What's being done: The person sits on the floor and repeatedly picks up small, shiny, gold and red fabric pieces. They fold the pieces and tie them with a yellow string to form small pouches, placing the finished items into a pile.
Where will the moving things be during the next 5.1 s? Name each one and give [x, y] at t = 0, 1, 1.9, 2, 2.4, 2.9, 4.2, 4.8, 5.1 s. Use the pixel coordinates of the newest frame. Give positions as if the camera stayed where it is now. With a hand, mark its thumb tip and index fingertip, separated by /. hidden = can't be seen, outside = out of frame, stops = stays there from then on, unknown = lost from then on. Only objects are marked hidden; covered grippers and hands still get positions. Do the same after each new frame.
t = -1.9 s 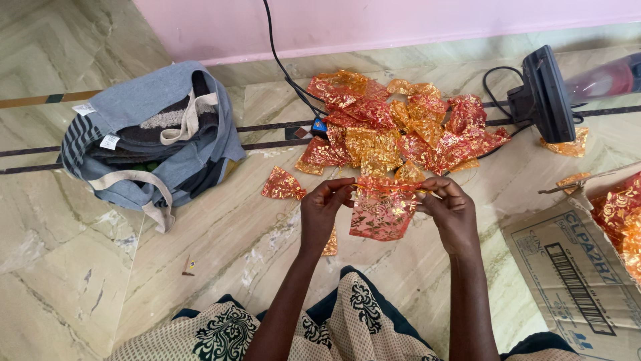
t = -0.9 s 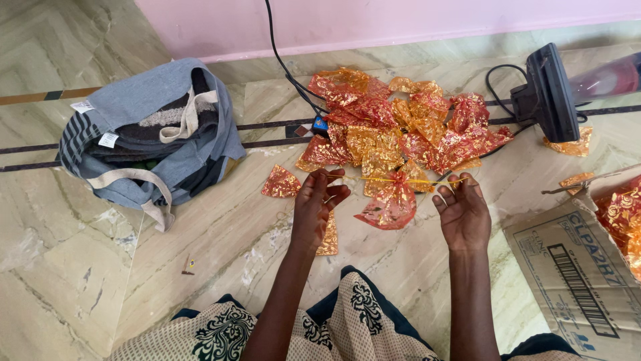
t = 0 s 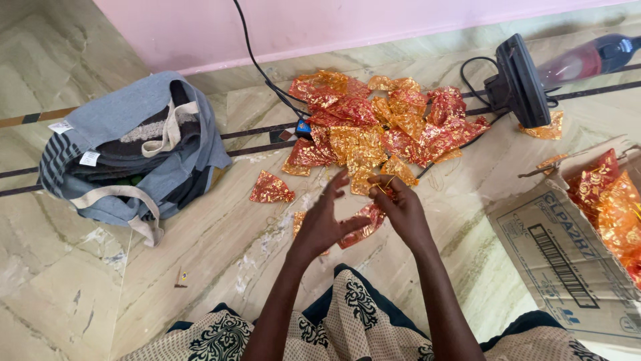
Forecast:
orange-gold drawstring pouch: [364, 149] [364, 149] [357, 130] [358, 128] [343, 164] [354, 203] [356, 225] [359, 228] [352, 222]
left hand: [363, 219]/[345, 178] [348, 220]/[349, 207] [346, 219]/[345, 208] [348, 217]/[347, 205] [359, 200]/[345, 171] [343, 186]/[350, 181] [355, 194]/[353, 188] [366, 208]/[358, 198] [361, 206]/[353, 193]

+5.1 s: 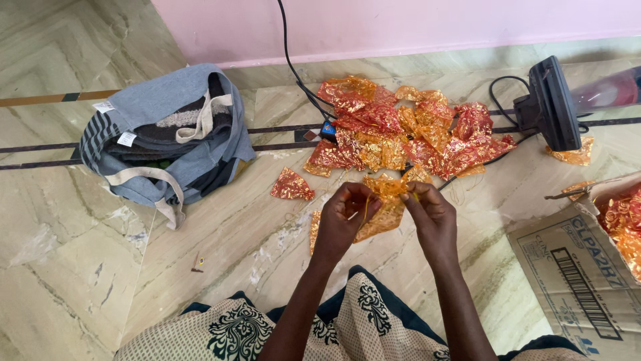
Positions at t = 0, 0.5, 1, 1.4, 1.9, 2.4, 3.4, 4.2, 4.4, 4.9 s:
orange-gold drawstring pouch: [384, 213] [393, 215] [384, 197] [389, 202] [381, 221] [391, 235] [387, 229] [388, 214] [397, 246] [392, 237]
left hand: [379, 207]/[372, 194] [379, 211]/[377, 200] [361, 196]/[356, 192] [369, 194]/[365, 181] [383, 214]/[376, 203] [380, 227]/[363, 215] [356, 201]/[354, 189] [335, 191]/[338, 194] [328, 188]/[333, 190] [329, 193]/[325, 187]
right hand: [407, 197]/[404, 189] [413, 195]/[414, 186] [413, 194]/[412, 189] [427, 194]/[423, 181] [419, 198]/[424, 182] [440, 212]/[417, 206] [443, 197]/[444, 180] [465, 190]/[468, 177] [474, 191]/[476, 179] [497, 189]/[495, 178]

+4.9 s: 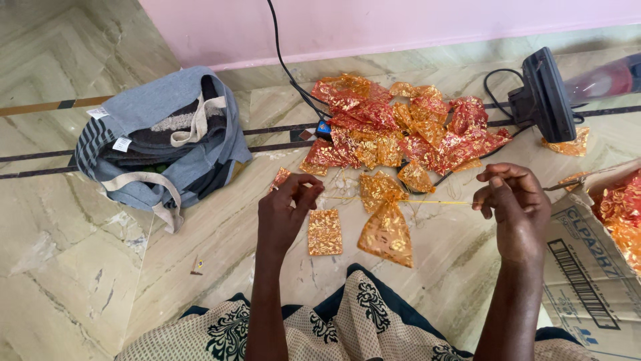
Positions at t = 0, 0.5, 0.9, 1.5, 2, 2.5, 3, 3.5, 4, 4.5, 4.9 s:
orange-gold drawstring pouch: [387, 233] [353, 225] [441, 165] hidden hidden hidden hidden hidden hidden hidden hidden
orange-gold drawstring pouch: [380, 190] [380, 190] [380, 190] [380, 190] [380, 190] [376, 183] [359, 181] [329, 201] [334, 218] stops
left hand: [323, 190]/[319, 184] [368, 208]/[363, 200] [373, 218]/[360, 174] [357, 219]/[358, 200] [349, 213]/[348, 194] [356, 214]/[354, 189] [349, 189]/[327, 159] [355, 194]/[341, 160] [332, 186]/[320, 177] [364, 201]/[357, 191] [353, 195]/[351, 187]
right hand: [491, 181]/[489, 171] [369, 237]/[367, 203] [471, 181]/[476, 166] [571, 202]/[595, 186] [378, 220]/[378, 211] [379, 203]/[381, 193] [387, 198]/[378, 187] [403, 190]/[399, 172] [404, 191]/[403, 182] [388, 203]/[389, 194] [402, 196]/[398, 184]

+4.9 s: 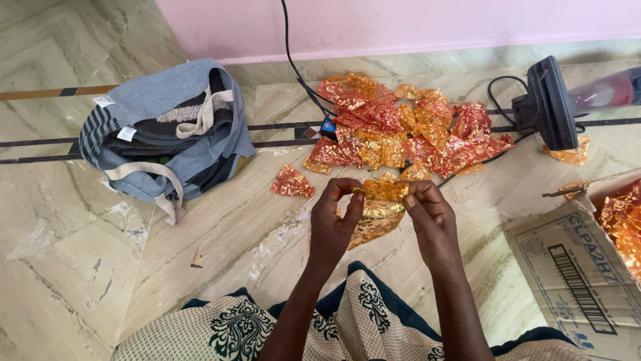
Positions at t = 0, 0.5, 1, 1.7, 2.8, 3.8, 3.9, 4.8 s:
orange-gold drawstring pouch: [378, 213] [375, 224] [370, 271] [406, 266] [416, 234] [412, 223] [413, 221] [416, 203]
left hand: [362, 196]/[359, 188] [373, 204]/[364, 183] [385, 254]/[384, 238] [374, 251]/[370, 231] [372, 219]/[373, 207] [370, 214]/[370, 205] [370, 215]/[370, 205] [362, 215]/[368, 193]
right hand: [409, 198]/[406, 187] [396, 221]/[399, 208] [391, 258]/[397, 253] [415, 243]/[414, 226] [423, 227]/[421, 205] [423, 213]/[423, 198] [426, 211]/[426, 201] [477, 184]/[477, 176]

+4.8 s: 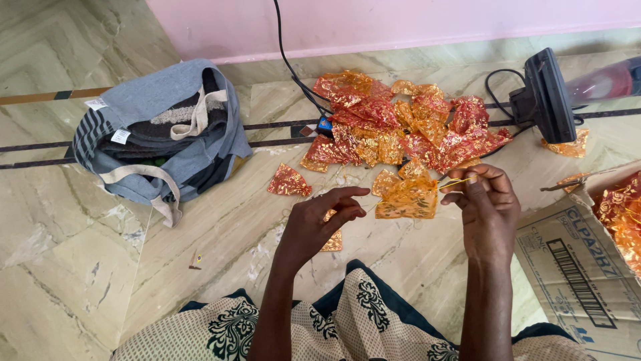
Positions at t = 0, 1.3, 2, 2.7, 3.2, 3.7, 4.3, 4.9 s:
orange-gold drawstring pouch: [409, 199] [374, 224] [354, 249] outside hidden hidden hidden hidden
orange-gold drawstring pouch: [414, 170] [414, 170] [414, 170] [414, 170] [414, 170] [412, 174] [376, 205] [367, 210]
left hand: [357, 212]/[362, 189] [280, 176]/[285, 168] [348, 190]/[354, 184] [352, 201]/[352, 188] [333, 198]/[333, 189] [333, 195]/[333, 187] [381, 211]/[373, 183] [372, 200]/[370, 190]
right hand: [472, 177]/[472, 170] [491, 173]/[474, 176] [366, 227]/[360, 213] [631, 242]/outside [444, 201]/[450, 187] [421, 205]/[417, 194] [416, 218]/[408, 189] [415, 209]/[416, 195]

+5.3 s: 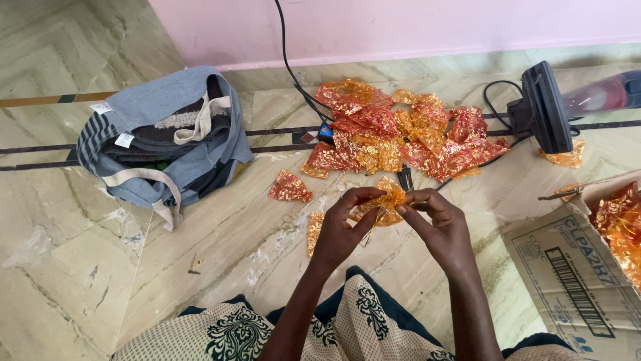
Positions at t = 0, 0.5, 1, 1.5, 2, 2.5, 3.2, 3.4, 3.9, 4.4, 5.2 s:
orange-gold drawstring pouch: [381, 208] [382, 204] [384, 206] [385, 204] [378, 222] [385, 246] [395, 286] [403, 271] [391, 256] [396, 230] [417, 234]
left hand: [377, 211]/[377, 198] [363, 201]/[363, 194] [366, 202]/[359, 199] [370, 203]/[364, 202] [374, 206]/[365, 203] [385, 228]/[377, 208] [372, 254]/[369, 242] [370, 247]/[366, 235] [373, 238]/[361, 229] [443, 337]/[448, 285] [367, 199]/[362, 175]
right hand: [401, 211]/[402, 201] [408, 198]/[409, 192] [412, 202]/[415, 195] [447, 194]/[461, 186] [390, 224]/[400, 206] [396, 226]/[392, 213] [433, 233]/[402, 233] [453, 207]/[412, 217] [416, 233]/[413, 227] [437, 208]/[432, 207] [454, 212]/[450, 205]

